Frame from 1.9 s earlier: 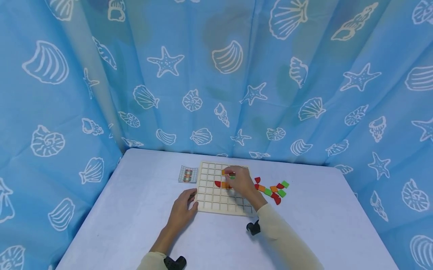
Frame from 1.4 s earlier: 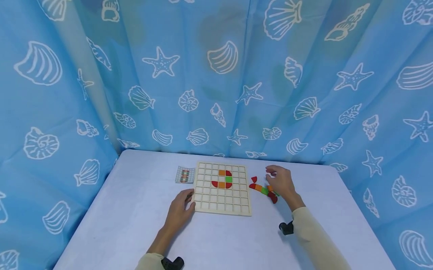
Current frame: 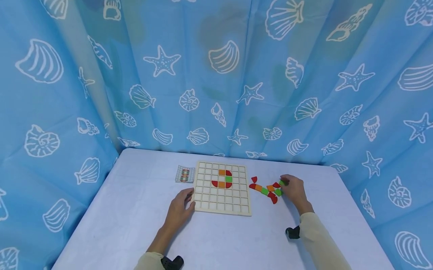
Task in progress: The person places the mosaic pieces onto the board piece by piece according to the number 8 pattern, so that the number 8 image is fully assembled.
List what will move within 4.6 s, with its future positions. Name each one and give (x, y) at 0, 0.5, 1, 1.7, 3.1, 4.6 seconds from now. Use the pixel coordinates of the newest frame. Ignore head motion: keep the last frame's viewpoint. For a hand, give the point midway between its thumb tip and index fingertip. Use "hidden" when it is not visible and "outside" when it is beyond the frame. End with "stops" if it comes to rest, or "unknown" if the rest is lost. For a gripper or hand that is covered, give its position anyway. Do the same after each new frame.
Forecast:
green square tile: (281, 183) (281, 183) (278, 180) (237, 175) (214, 177) (214, 178)
right hand: (282, 179) (280, 180) (276, 177) (238, 173) (217, 173) (241, 173)

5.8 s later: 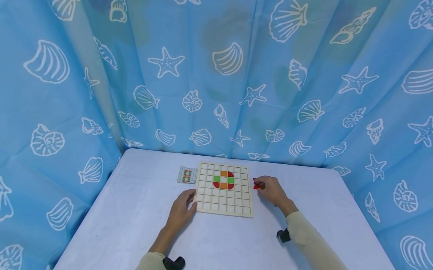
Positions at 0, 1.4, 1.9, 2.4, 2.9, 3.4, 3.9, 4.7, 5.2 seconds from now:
red quarter-circle tile: (256, 187) (241, 177) (221, 172) stops
right hand: (257, 183) (241, 175) (222, 171) (218, 170) (218, 170) (218, 173) (239, 166) (263, 185) (261, 187)

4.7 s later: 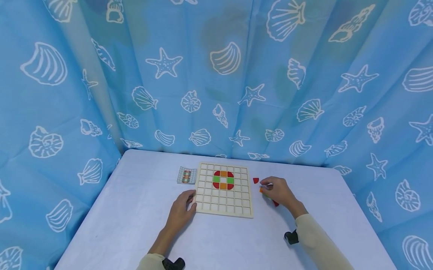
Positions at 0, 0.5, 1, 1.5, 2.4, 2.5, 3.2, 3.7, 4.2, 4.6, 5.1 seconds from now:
orange square tile: (262, 191) (263, 190) (263, 190) (256, 186) (224, 191) stops
right hand: (262, 185) (260, 187) (261, 187) (255, 183) (224, 189) (223, 189) (222, 190) (234, 180) (257, 177) stops

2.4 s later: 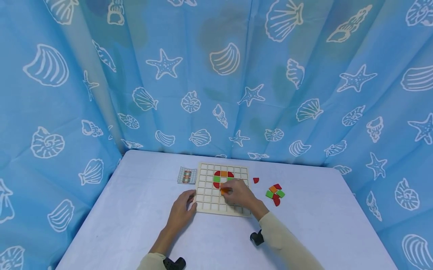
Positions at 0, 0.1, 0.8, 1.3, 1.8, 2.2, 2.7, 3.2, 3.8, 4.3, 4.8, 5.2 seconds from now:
red quarter-circle tile: (256, 180) (256, 180) (256, 180) (256, 180) (256, 180) (256, 180) (259, 179) (259, 180) (259, 180) (259, 180) (250, 179) (238, 184)
right hand: (224, 189) (223, 189) (222, 189) (234, 180) (257, 177) (255, 178) (258, 177) (257, 177) (256, 178) (256, 178) (248, 176) (236, 182)

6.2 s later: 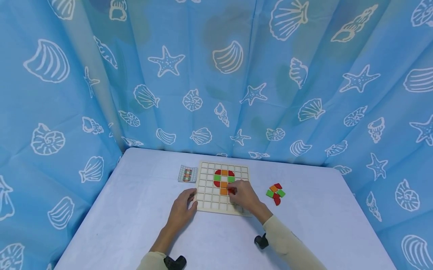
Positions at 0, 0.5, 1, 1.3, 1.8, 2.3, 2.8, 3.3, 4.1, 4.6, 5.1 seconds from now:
green square tile: (281, 193) (281, 193) (281, 193) (281, 193) (281, 193) (280, 192) (280, 193) (278, 190) (242, 189) (232, 197) (231, 198)
right hand: (230, 188) (228, 189) (242, 182) (263, 183) (283, 189) (281, 189) (281, 190) (277, 187) (242, 187) (231, 194) (231, 196)

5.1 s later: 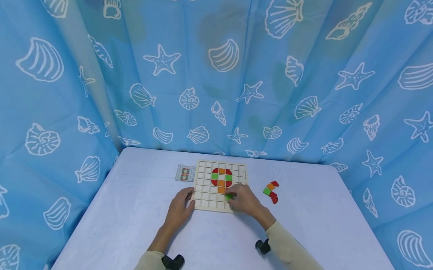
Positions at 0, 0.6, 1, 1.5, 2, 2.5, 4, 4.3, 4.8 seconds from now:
red quarter-circle tile: (273, 195) (273, 195) (273, 195) (274, 194) (275, 192) (274, 191) (233, 202) (229, 204) (229, 205)
right hand: (228, 194) (231, 193) (260, 181) (272, 188) (271, 191) (270, 190) (230, 201) stops

